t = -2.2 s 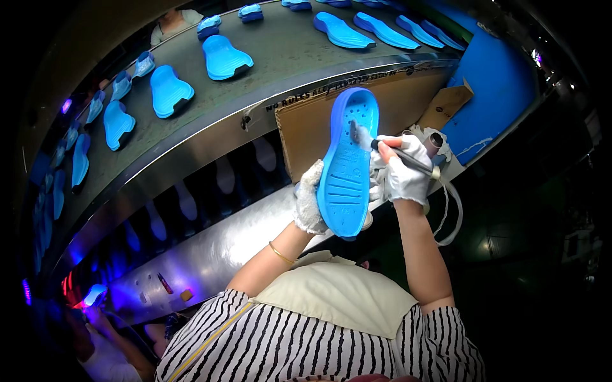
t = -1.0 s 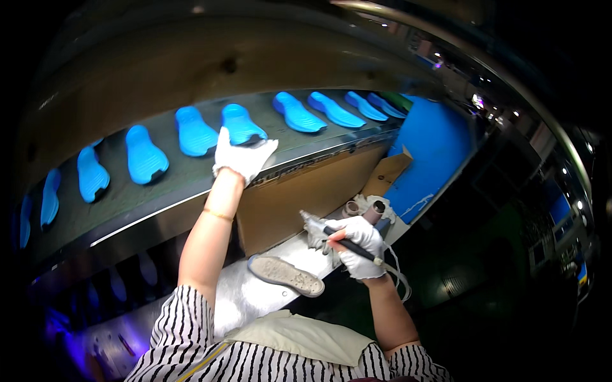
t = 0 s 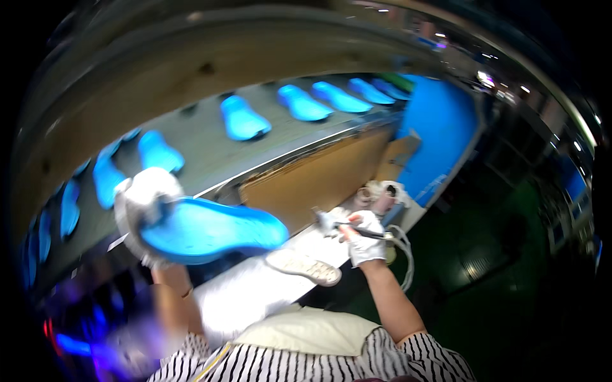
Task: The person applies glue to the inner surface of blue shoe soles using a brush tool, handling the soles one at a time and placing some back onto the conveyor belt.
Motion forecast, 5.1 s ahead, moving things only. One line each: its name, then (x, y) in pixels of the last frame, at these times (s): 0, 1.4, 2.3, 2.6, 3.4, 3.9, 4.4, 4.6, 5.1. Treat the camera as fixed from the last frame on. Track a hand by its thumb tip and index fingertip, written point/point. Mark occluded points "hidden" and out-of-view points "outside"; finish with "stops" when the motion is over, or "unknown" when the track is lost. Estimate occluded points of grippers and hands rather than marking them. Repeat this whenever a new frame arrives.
black glue brush with hose: (354, 229) (324, 277) (308, 274) (309, 282) (315, 272) (328, 263) (318, 265) (315, 280) (325, 269)
blue shoe sole: (212, 230) (278, 277) (236, 231) (278, 232) (282, 251) (267, 266) (295, 263) (286, 258) (284, 247)
left hand: (128, 200)/(144, 196) (248, 263)/(280, 254) (199, 249)/(261, 214) (262, 233)/(279, 227) (286, 223)/(292, 232) (241, 233)/(278, 236) (265, 242)/(296, 239) (255, 240)/(292, 235) (246, 246)/(289, 235)
right hand: (342, 229)/(348, 221) (313, 280)/(318, 276) (301, 280)/(304, 272) (305, 293)/(303, 286) (310, 281)/(311, 279) (321, 263)/(327, 253) (306, 267)/(309, 255) (300, 281)/(299, 267) (311, 273)/(315, 264)

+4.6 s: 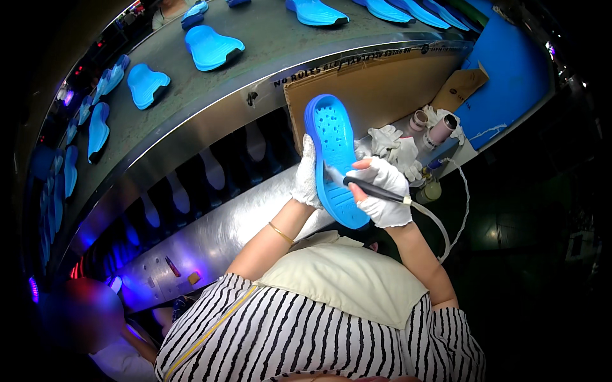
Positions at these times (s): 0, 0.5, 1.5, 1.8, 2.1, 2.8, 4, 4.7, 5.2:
black glue brush with hose: (368, 188) (382, 177) (366, 213) (359, 206) (361, 198) (374, 198) (376, 161) (371, 181) (398, 188)
blue shoe sole: (336, 160) (338, 146) (344, 120) (355, 125) (361, 147) (372, 148) (346, 151) (324, 122) (317, 71)
left hand: (304, 135)/(346, 135) (294, 140)/(344, 133) (293, 126)/(332, 126) (309, 114)/(342, 123) (335, 120)/(350, 134) (341, 123)/(366, 140) (312, 147)/(345, 143) (300, 121)/(323, 109) (283, 71)/(308, 51)
right hand: (351, 187)/(354, 169) (366, 179)/(372, 169) (356, 219)/(360, 213) (348, 211)/(349, 207) (352, 210)/(352, 205) (358, 207)/(361, 201) (361, 150)/(365, 146) (368, 183)/(365, 177) (386, 185)/(384, 182)

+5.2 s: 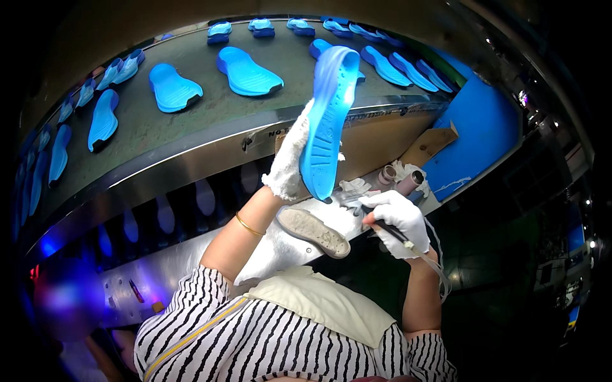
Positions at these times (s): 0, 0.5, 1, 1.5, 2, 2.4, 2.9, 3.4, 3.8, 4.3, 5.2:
black glue brush with hose: (382, 224) (396, 221) (377, 217) (355, 223) (335, 218) (331, 243) (336, 268) (336, 251) (331, 255) (325, 261) (369, 234)
blue shoe sole: (328, 124) (306, 73) (314, 86) stops
blue shoe sole: (248, 73) (248, 73) (243, 89) (268, 241) (303, 237) (296, 236) (302, 230) (264, 192) (290, 188) (314, 210) (286, 171)
left hand: (304, 119)/(320, 105) (285, 86)/(278, 67) (243, 120)/(237, 111) (227, 165)/(280, 171) (270, 191)/(309, 189) (259, 190)/(305, 192) (273, 217)/(315, 217) (220, 200)/(299, 177) (251, 205)/(311, 176) (321, 188)/(321, 195) (250, 160)/(292, 162)
right hand: (372, 223)/(372, 219) (378, 218)/(386, 215) (363, 215)/(369, 210) (341, 221)/(351, 211) (319, 218)/(328, 209) (314, 245)/(320, 239) (326, 270)/(329, 264) (321, 259)/(325, 255) (320, 262)/(325, 254) (320, 267)/(319, 265) (356, 240)/(362, 235)

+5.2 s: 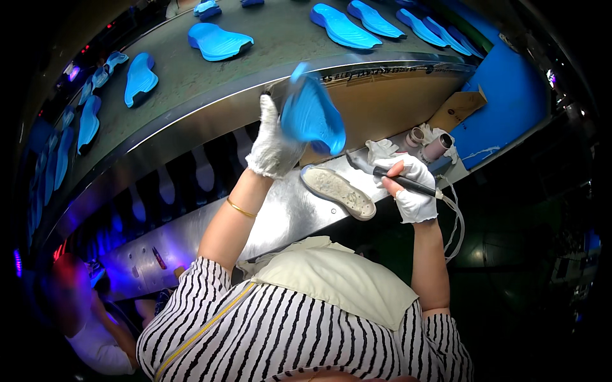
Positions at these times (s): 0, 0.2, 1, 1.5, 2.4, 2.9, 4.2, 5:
black glue brush with hose: (394, 178) (384, 182) (365, 195) (385, 184) (355, 215) (350, 211) (349, 218) (391, 164)
blue shoe sole: (312, 113) (310, 175) (337, 167) (343, 152) (335, 123) (356, 150) (338, 143) (341, 159)
left hand: (277, 101)/(318, 107) (294, 136)/(329, 144) (305, 137)/(350, 139) (295, 145)/(348, 141) (285, 127)/(334, 124) (329, 125)/(347, 142) (307, 136)/(348, 139) (312, 149)/(351, 151)
right hand: (381, 184)/(386, 178) (373, 180)/(380, 172) (351, 192)/(356, 181) (368, 188)/(374, 179) (347, 224)/(348, 218) (340, 217)/(339, 214) (341, 216)/(342, 212) (376, 156)/(380, 153)

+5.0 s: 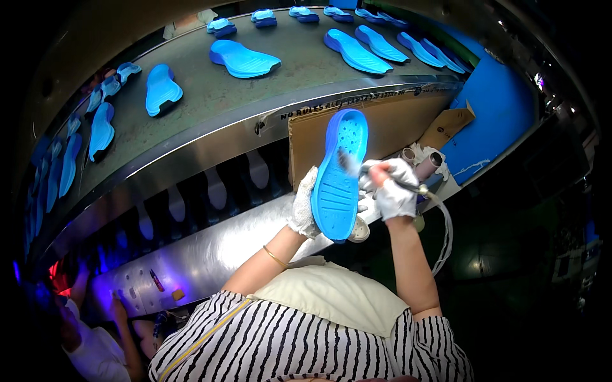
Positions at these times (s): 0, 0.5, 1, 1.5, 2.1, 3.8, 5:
black glue brush with hose: (384, 177) (371, 176) (396, 189) (382, 197) (369, 193) (332, 236) (332, 231)
blue shoe sole: (338, 175) (335, 154) (308, 45) (315, 56) stops
blue shoe sole: (244, 59) (244, 59) (244, 59) (252, 54) (217, 209) (282, 211) (290, 171)
left hand: (313, 166)/(348, 168) (317, 147)/(334, 144) (316, 67)/(319, 59) (256, 88)/(250, 73) (177, 111)/(194, 150) (271, 192)/(311, 188) (275, 170)/(311, 153)
right hand: (370, 170)/(374, 167) (371, 179)/(369, 173) (383, 191)/(390, 186) (369, 202)/(375, 193) (357, 192)/(367, 185) (328, 236)/(333, 229) (330, 243)/(328, 235)

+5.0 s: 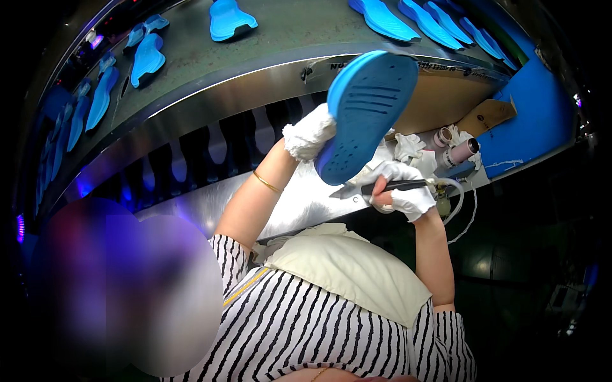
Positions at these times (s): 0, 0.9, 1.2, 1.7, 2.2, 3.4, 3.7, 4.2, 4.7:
black glue brush with hose: (382, 187) (391, 184) (419, 171) (399, 173) (381, 187) (387, 190) (384, 193) (376, 196) (384, 187)
blue shoe sole: (363, 117) (355, 136) (333, 121) (365, 172) (356, 154) (359, 114) (360, 101) (377, 113) (378, 154)
left hand: (341, 114)/(371, 106) (369, 102)/(368, 120) (304, 84)/(350, 98) (348, 138)/(376, 153) (327, 123)/(370, 129) unknown
right hand: (377, 200)/(378, 191) (386, 192)/(387, 190) (405, 174)/(411, 168) (387, 165)/(396, 159) (372, 186)/(375, 174) (370, 196)/(374, 190) (369, 202)/(372, 196) (368, 199)/(372, 196) (374, 197)/(374, 192)

